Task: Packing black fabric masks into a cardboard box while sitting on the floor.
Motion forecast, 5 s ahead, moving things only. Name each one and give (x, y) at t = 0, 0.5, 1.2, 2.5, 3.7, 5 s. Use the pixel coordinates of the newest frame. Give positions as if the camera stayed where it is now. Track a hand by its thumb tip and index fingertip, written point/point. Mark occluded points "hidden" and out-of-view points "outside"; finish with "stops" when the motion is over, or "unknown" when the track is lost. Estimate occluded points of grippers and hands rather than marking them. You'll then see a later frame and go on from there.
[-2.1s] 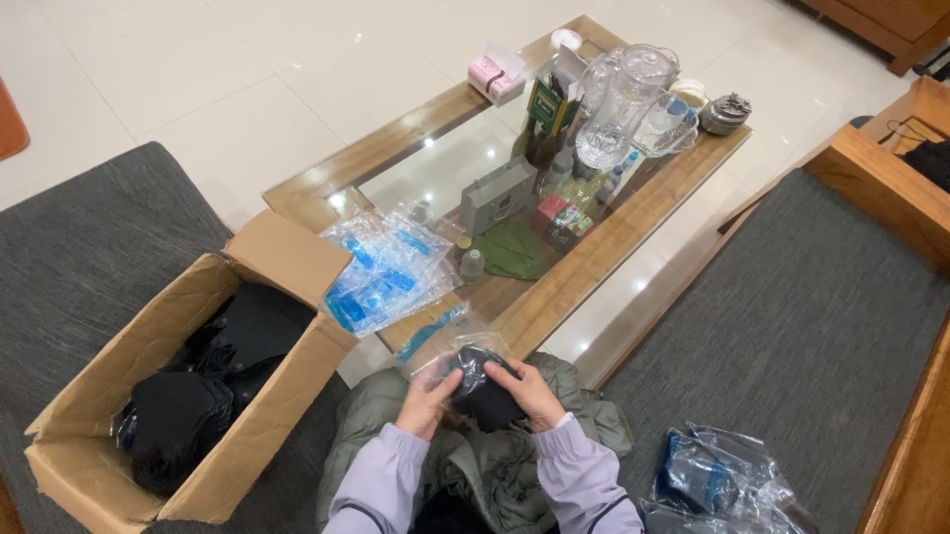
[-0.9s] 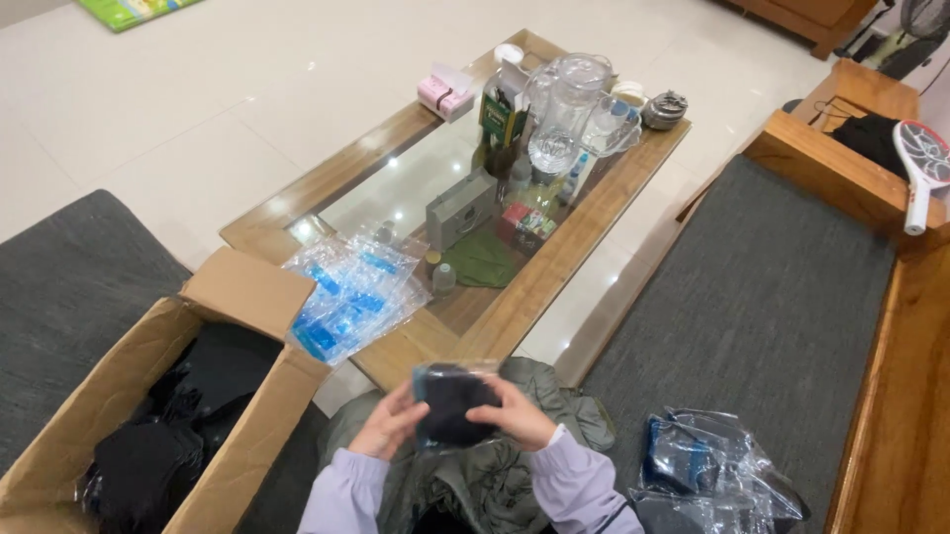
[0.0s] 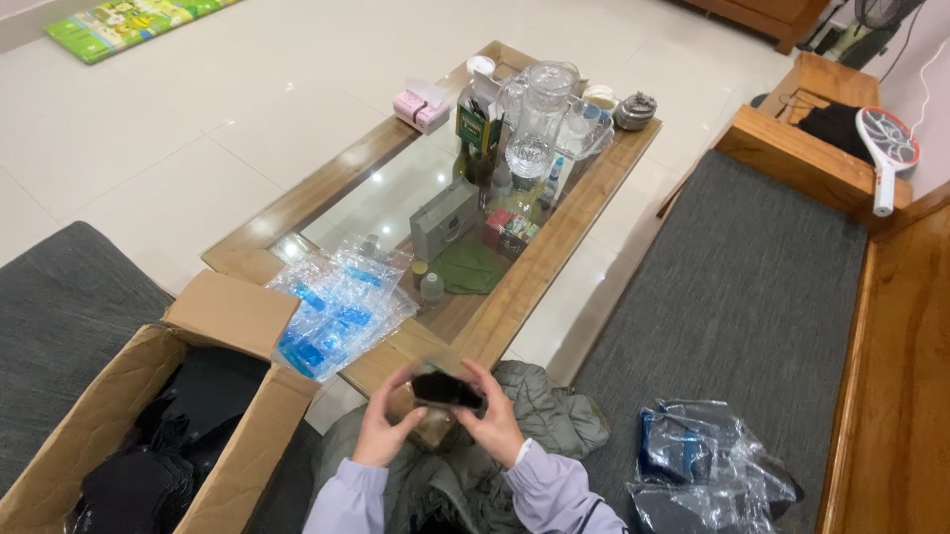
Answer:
black masks in clear plastic bag: (444, 390) (462, 383) (648, 375) (682, 450) stops
left hand: (425, 416)/(406, 370) (417, 400)/(414, 380) (383, 430)/(371, 413) (360, 442)/(343, 420) (206, 381)/(167, 378) (125, 507)/(150, 455)
right hand: (457, 412)/(463, 362) (458, 405)/(456, 371) (645, 384)/(668, 384) (564, 385)/(576, 359) (498, 398)/(497, 380) (496, 394)/(495, 379)

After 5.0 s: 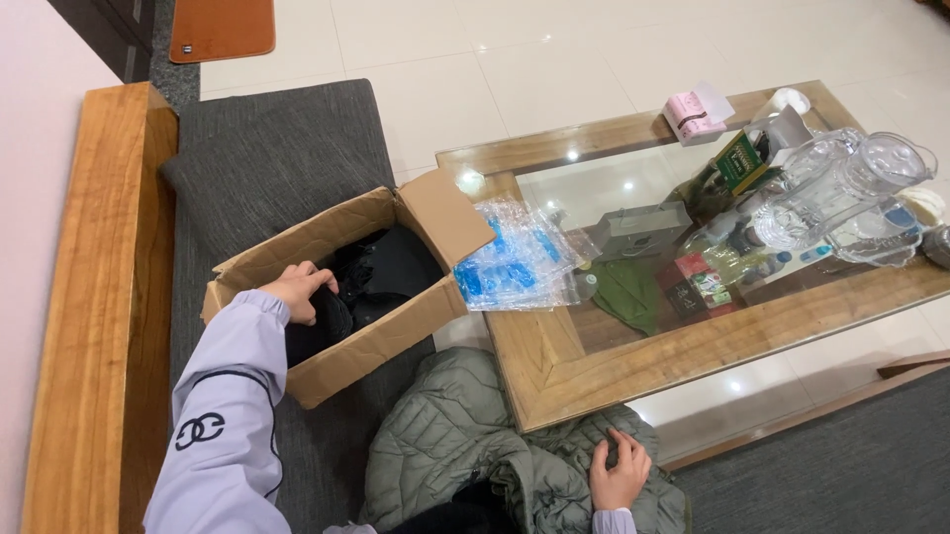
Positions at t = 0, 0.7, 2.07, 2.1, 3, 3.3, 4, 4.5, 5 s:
stack of black fabric masks: (316, 320) (310, 324) (551, 393) (552, 393) (556, 393) (557, 393) (516, 394) (501, 393) (488, 390)
left hand: (302, 318)/(333, 293) (299, 332)/(319, 304) (533, 409)/(554, 356) (534, 410)/(553, 363) (535, 400)/(570, 362) (540, 399)/(572, 366) (510, 427)/(520, 406) (511, 414)/(517, 400) (502, 414)/(509, 398)
right hand: (603, 444)/(612, 431) (605, 443)/(613, 430) (552, 415)/(566, 387) (551, 414)/(568, 386) (553, 415)/(559, 376) (555, 415)/(559, 380) (538, 420)/(541, 386) (527, 428)/(555, 398) (547, 414)/(551, 398)

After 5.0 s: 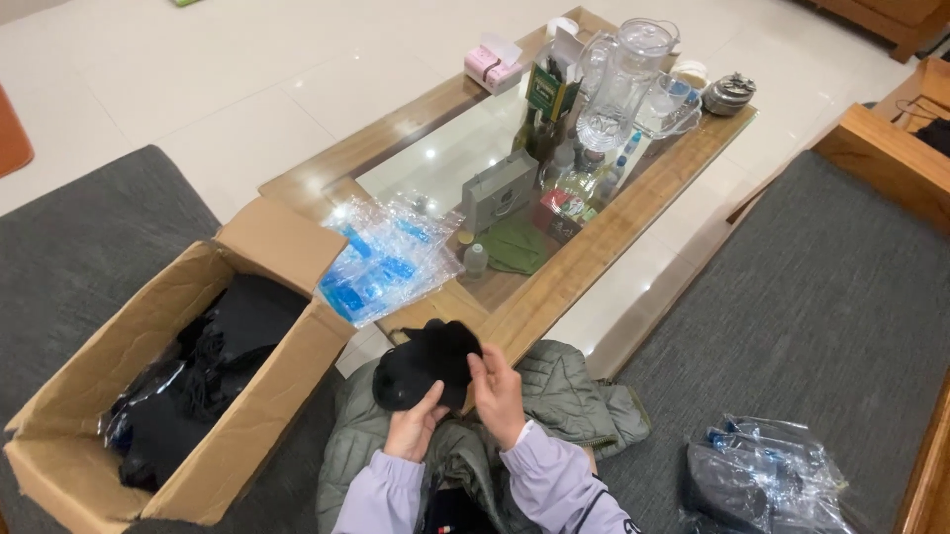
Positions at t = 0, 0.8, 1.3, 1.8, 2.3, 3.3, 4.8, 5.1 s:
black fabric mask: (450, 353) (491, 319) (487, 317) (489, 314) (489, 314) (489, 314) hidden hidden
black fabric mask: hidden hidden hidden hidden hidden (429, 352) (490, 322) (491, 319)
left hand: (437, 390)/(438, 373) (428, 387)/(431, 379) (433, 388)/(433, 375) (438, 388)/(435, 373) (441, 389)/(438, 376) (435, 392)/(432, 377) (422, 387)/(432, 379) (419, 381)/(429, 372)
right hand: (471, 363)/(469, 346) (495, 350)/(499, 324) (493, 349)/(498, 322) (472, 351)/(466, 331) (455, 351)/(455, 320) (458, 376)/(457, 364) (503, 344)/(509, 328) (503, 345)/(509, 325)

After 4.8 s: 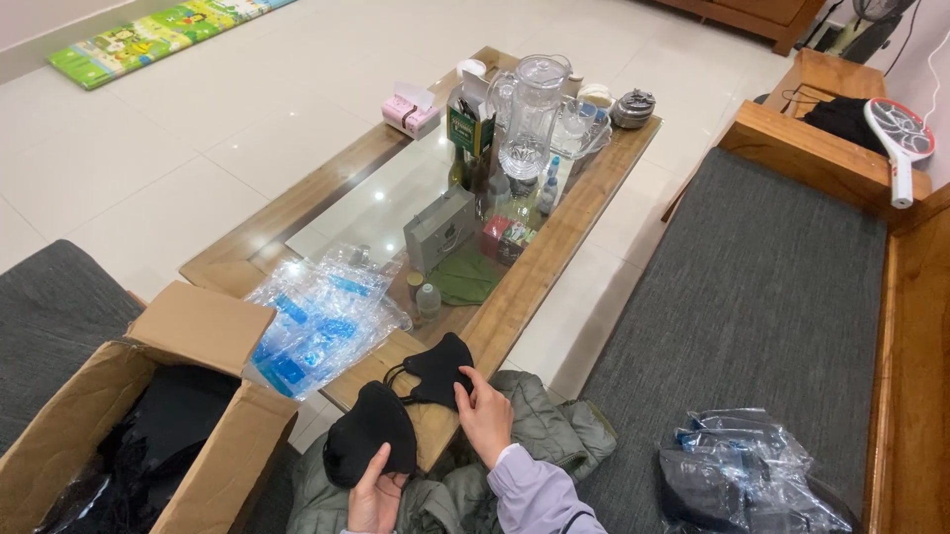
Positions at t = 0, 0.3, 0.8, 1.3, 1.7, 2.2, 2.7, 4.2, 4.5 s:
black fabric mask: hidden hidden hidden hidden hidden (382, 412) (427, 369) (438, 370) (438, 370)
left hand: (383, 452)/(394, 439) (379, 446)/(389, 433) (393, 454)/(380, 428) (394, 456)/(384, 432) (396, 455)/(391, 436) (396, 457)/(392, 437) (382, 455)/(372, 432) (380, 451)/(378, 435) (384, 450)/(383, 430)
right hand: (459, 388)/(463, 370) (457, 391)/(461, 369) (387, 413)/(385, 379) (388, 416)/(381, 406) (392, 423)/(394, 407) (413, 442)/(403, 431) (457, 390)/(460, 382) (457, 390)/(462, 367) (456, 386)/(460, 365)

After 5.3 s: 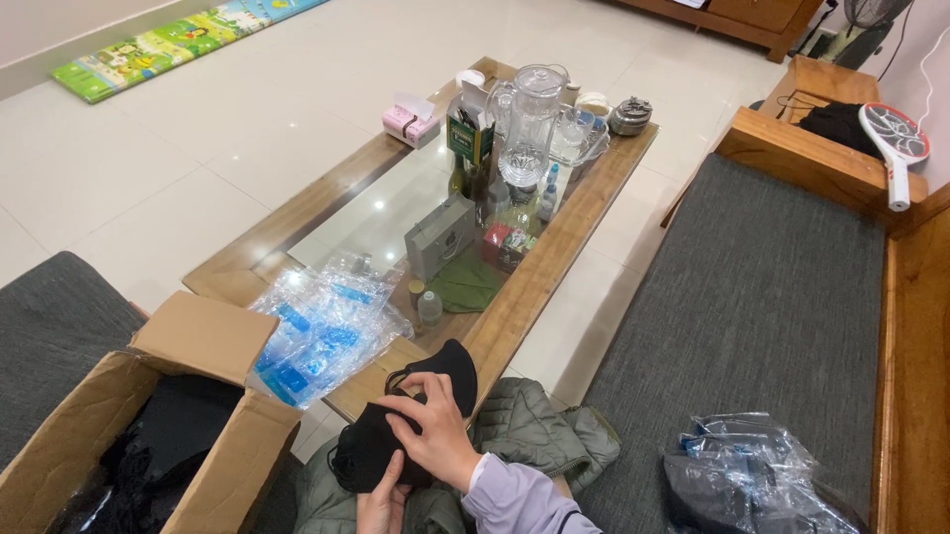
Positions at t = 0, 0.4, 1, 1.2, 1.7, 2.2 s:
black fabric mask: hidden hidden (395, 417) (437, 359) (439, 373) (438, 372)
left hand: (398, 458)/(392, 435) (393, 456)/(390, 438) (393, 459)/(384, 433) (373, 461)/(383, 440) (379, 460)/(386, 443) (381, 460)/(383, 439)
right hand: (392, 420)/(379, 402) (402, 451)/(398, 435) (427, 426)/(425, 413) (453, 394)/(451, 389) (460, 397)/(473, 363) (460, 396)/(466, 367)

